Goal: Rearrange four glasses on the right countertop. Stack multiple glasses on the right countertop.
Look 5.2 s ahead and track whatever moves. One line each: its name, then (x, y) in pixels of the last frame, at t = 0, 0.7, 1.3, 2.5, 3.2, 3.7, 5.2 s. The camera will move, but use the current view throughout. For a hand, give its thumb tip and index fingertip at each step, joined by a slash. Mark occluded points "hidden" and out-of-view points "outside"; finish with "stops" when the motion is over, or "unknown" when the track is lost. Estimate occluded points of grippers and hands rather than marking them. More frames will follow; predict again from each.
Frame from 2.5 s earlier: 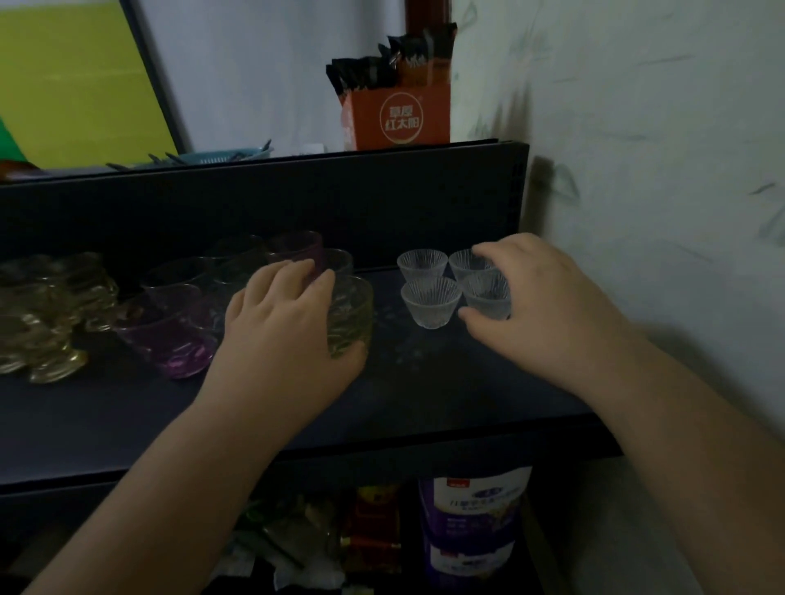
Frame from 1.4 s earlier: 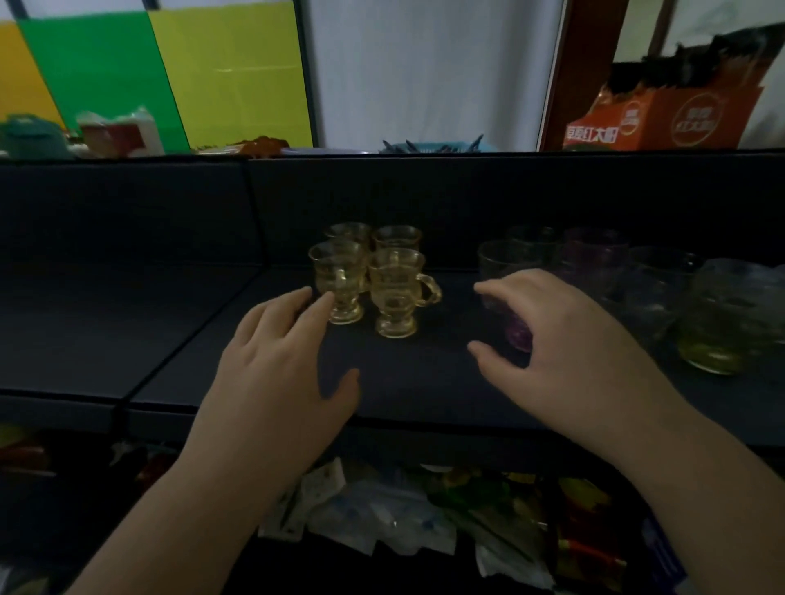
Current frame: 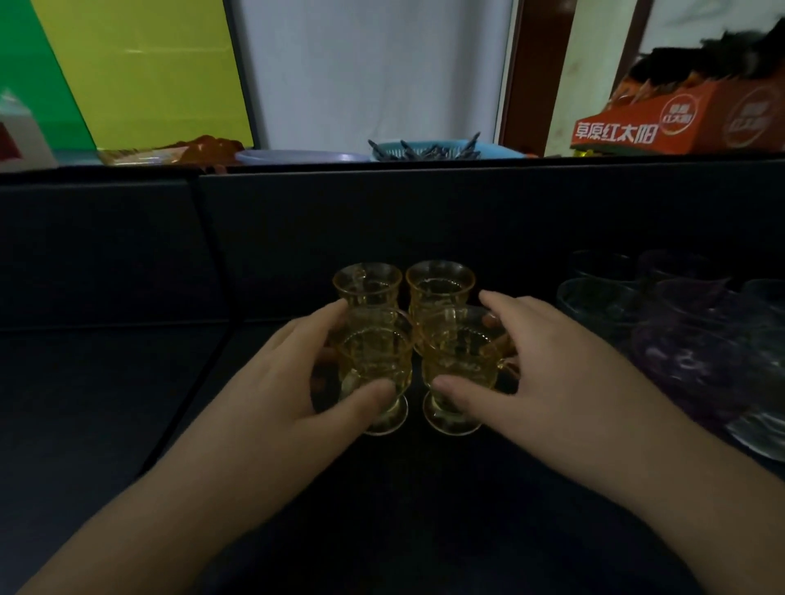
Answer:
amber glass mug: (374, 366) (374, 368) (374, 368) (374, 368) (368, 363) (369, 357) (356, 342)
amber glass mug: (459, 366) (463, 370) (463, 370) (463, 370) (457, 369) (451, 351) (439, 333)
left hand: (390, 405)/(361, 288) (367, 318)/(377, 251) (365, 323)/(374, 259) (362, 324)/(367, 260) (425, 431)/(375, 289) (393, 369)/(361, 287) (768, 472)/(660, 297)
right hand: (431, 381)/(450, 307) (456, 313)/(411, 250) (452, 327)/(414, 268) (449, 291)/(412, 257) (449, 408)/(454, 284) (439, 359)/(455, 280) outside

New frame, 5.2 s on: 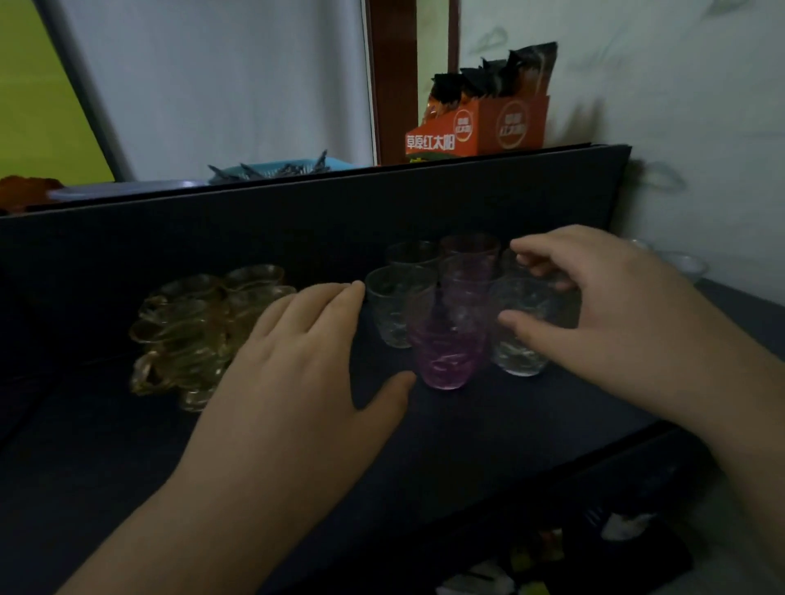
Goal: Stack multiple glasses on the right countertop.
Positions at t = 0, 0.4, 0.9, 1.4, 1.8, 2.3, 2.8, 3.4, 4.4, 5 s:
purple tumbler: (448, 340) (448, 340) (443, 339) (608, 217) (628, 250) (621, 279) (615, 285) (654, 247) (508, 172) (468, 221)
yellow-green tumbler: hidden (648, 303) (665, 294) (732, 298) (732, 298) (732, 298) (699, 313) (730, 279) (535, 208) (485, 248)
clear tumbler: (527, 325) (527, 325) (527, 325) (527, 325) (527, 325) (527, 325) (523, 317) (487, 222) (503, 284) (504, 298)
clear tumbler: hidden (516, 276) (516, 276) (516, 276) (516, 276) (516, 276) (516, 276) (516, 276) (516, 276) (526, 334)
left hand: (419, 377)/(365, 269) (529, 349)/(445, 265) (502, 341)/(420, 278) (688, 206)/(592, 131) (686, 253)/(621, 190) (683, 292)/(603, 226) (610, 337)/(499, 262) (539, 227)/(453, 170) (547, 283)/(461, 243) (547, 306)/(457, 250)
right hand: (503, 319)/(499, 245) (625, 337)/(602, 265) (627, 318)/(600, 255) (666, 326)/(648, 260) (717, 322)/(690, 247) (646, 322)/(637, 234) (625, 322)/(618, 249) (667, 281)/(664, 206) (503, 183)/(513, 143) (463, 235)/(467, 192)

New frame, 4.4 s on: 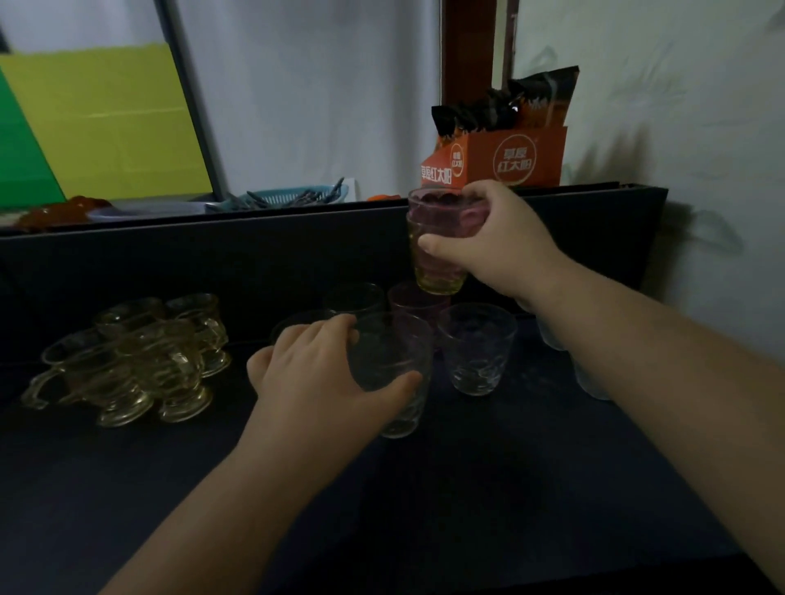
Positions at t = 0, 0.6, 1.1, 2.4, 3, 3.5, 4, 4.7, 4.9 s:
purple tumbler: (444, 223) (415, 269) stops
yellow-green tumbler: (440, 272) (415, 306) (413, 308) (419, 305) stops
clear tumbler: (392, 356) (347, 380) (345, 373) (439, 390) (575, 393) (596, 379) (511, 207) (368, 303) (367, 305)
clear tumbler: (397, 407) (353, 433) (344, 423) (427, 449) (559, 451) (578, 440) (493, 272) (366, 340) (363, 341)
clear tumbler: (300, 323) (300, 323) (300, 323) (316, 352) (484, 287) (473, 326) (404, 354) (369, 372) (366, 372)
clear tumbler: (476, 348) (476, 348) (476, 348) (476, 348) (476, 348) (476, 348) (407, 398) (378, 403) (376, 403)
left hand: (421, 367)/(358, 302) (374, 404)/(325, 314) (314, 388)/(305, 302) (337, 365)/(290, 297) (517, 297)/(457, 236) (500, 338)/(447, 280) (425, 368)/(381, 300) (319, 421)/(270, 341) (315, 419)/(267, 331)
right hand: (420, 238)/(456, 190) (395, 287)/(422, 238) (400, 301)/(426, 250) (412, 440)/(456, 329) (542, 433)/(601, 326) (569, 418)/(616, 319) (494, 204)/(533, 155) (342, 332)/(390, 254) (342, 342)/(388, 258)

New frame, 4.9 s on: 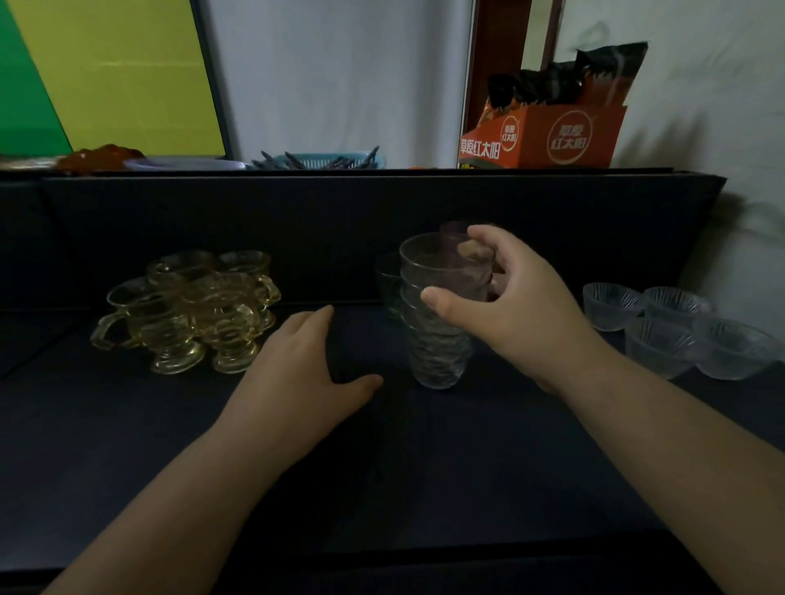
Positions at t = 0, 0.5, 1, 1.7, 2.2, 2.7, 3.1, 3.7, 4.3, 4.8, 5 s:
purple tumbler: (456, 236) (456, 236) (456, 236) (456, 236) (456, 236) (456, 236) (456, 236) (456, 236) (473, 250) (444, 251) (442, 251)
yellow-green tumbler: (470, 276) (470, 276) (470, 276) (470, 276) (470, 276) (470, 276) (470, 276) (470, 276) (468, 273) (442, 275) (440, 275)
pink tumbler: (468, 303) (468, 303) (468, 303) (468, 303) (468, 303) (468, 303) (468, 303) (468, 303) (462, 302) (438, 305) (435, 305)
green tumbler: (390, 282) (390, 282) (390, 282) (390, 282) (412, 284) (443, 201) (491, 196) (483, 226) (475, 224) (445, 225) (444, 225)
clear tumbler: (444, 267) (355, 257) (310, 240) (311, 236) (311, 236) (311, 236) (311, 236) (311, 236) (325, 233) (373, 227) (386, 227)
clear tumbler: (440, 302) (353, 290) (309, 268) (319, 264) (319, 264) (319, 264) (319, 264) (319, 264) (329, 264) (376, 256) (387, 255)
clear tumbler: (438, 334) (356, 321) (313, 296) (317, 293) (317, 293) (317, 293) (317, 293) (317, 293) (323, 294) (367, 287) (380, 286)
clear tumbler: (438, 366) (359, 351) (318, 324) (319, 317) (319, 317) (319, 317) (319, 317) (319, 317) (322, 321) (364, 313) (376, 314)
left hand: (383, 376)/(332, 289) (319, 376)/(270, 273) (301, 381)/(261, 270) (443, 302)/(397, 242) (438, 282)/(382, 240) (482, 186)/(417, 132) (525, 184)/(469, 146) (509, 243)/(452, 190) (340, 280)/(326, 253) (382, 273)/(368, 254) (395, 274)/(384, 249)
right hand: (424, 301)/(464, 223) (330, 318)/(381, 215) (288, 295)/(352, 201) (567, 393)/(579, 323) (605, 397)/(604, 327) (585, 366)/(581, 299) (606, 367)/(597, 299) (522, 302)/(528, 249) (447, 274)/(482, 239) (423, 277)/(448, 247) (420, 277)/(443, 249)

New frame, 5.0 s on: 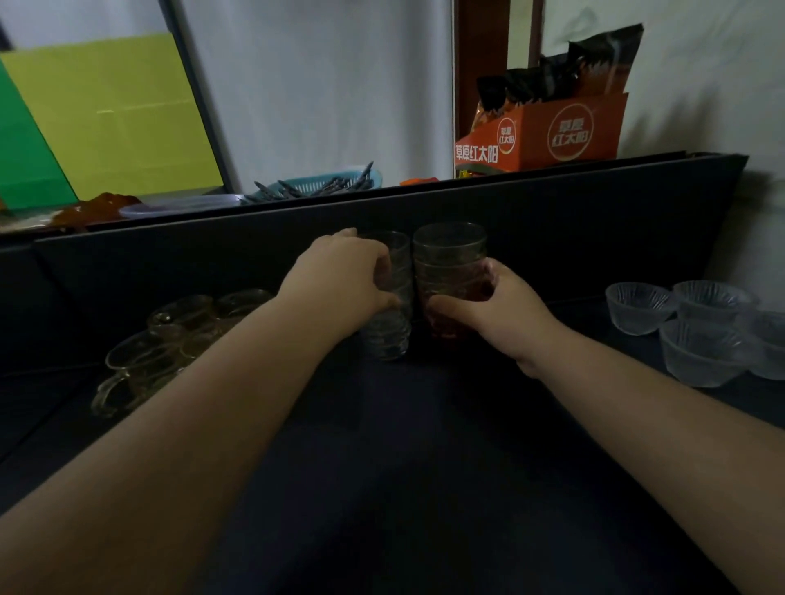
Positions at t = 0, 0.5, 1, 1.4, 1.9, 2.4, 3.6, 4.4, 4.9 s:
clear tumbler: (388, 252) (381, 251) (365, 255) stops
clear tumbler: (392, 281) (386, 281) (369, 284) stops
clear tumbler: (389, 313) (383, 313) (370, 311) stops
small ribbed glass cup: (705, 352) (705, 352) (705, 352) (705, 352) (706, 341) (664, 287) (622, 298) (629, 316) (562, 312)
small ribbed glass cup: (767, 345) (767, 345) (767, 345) (767, 345) outside (762, 336) (688, 292) (624, 283) (557, 282)
small ribbed glass cup: (639, 308) (639, 308) (639, 308) (639, 308) (639, 308) (639, 308) (633, 324) (636, 329) (568, 328)
small ribbed glass cup: (713, 301) (713, 301) (713, 301) (713, 301) (713, 301) (713, 301) (710, 315) (649, 298) (576, 296)
left hand: (403, 300)/(388, 275) (394, 301)/(378, 244) (512, 371)/(493, 266) (738, 382)/(656, 286) outside/(706, 308) (746, 300)/(664, 232) (677, 306)/(618, 257) (640, 341)/(586, 301) (547, 383)/(475, 303)
right hand: (429, 302)/(451, 266) (420, 304)/(447, 268) (556, 363)/(580, 290) outside outside (782, 352)/outside (695, 303)/(709, 261) (630, 299)/(642, 248) (557, 310)/(569, 256)

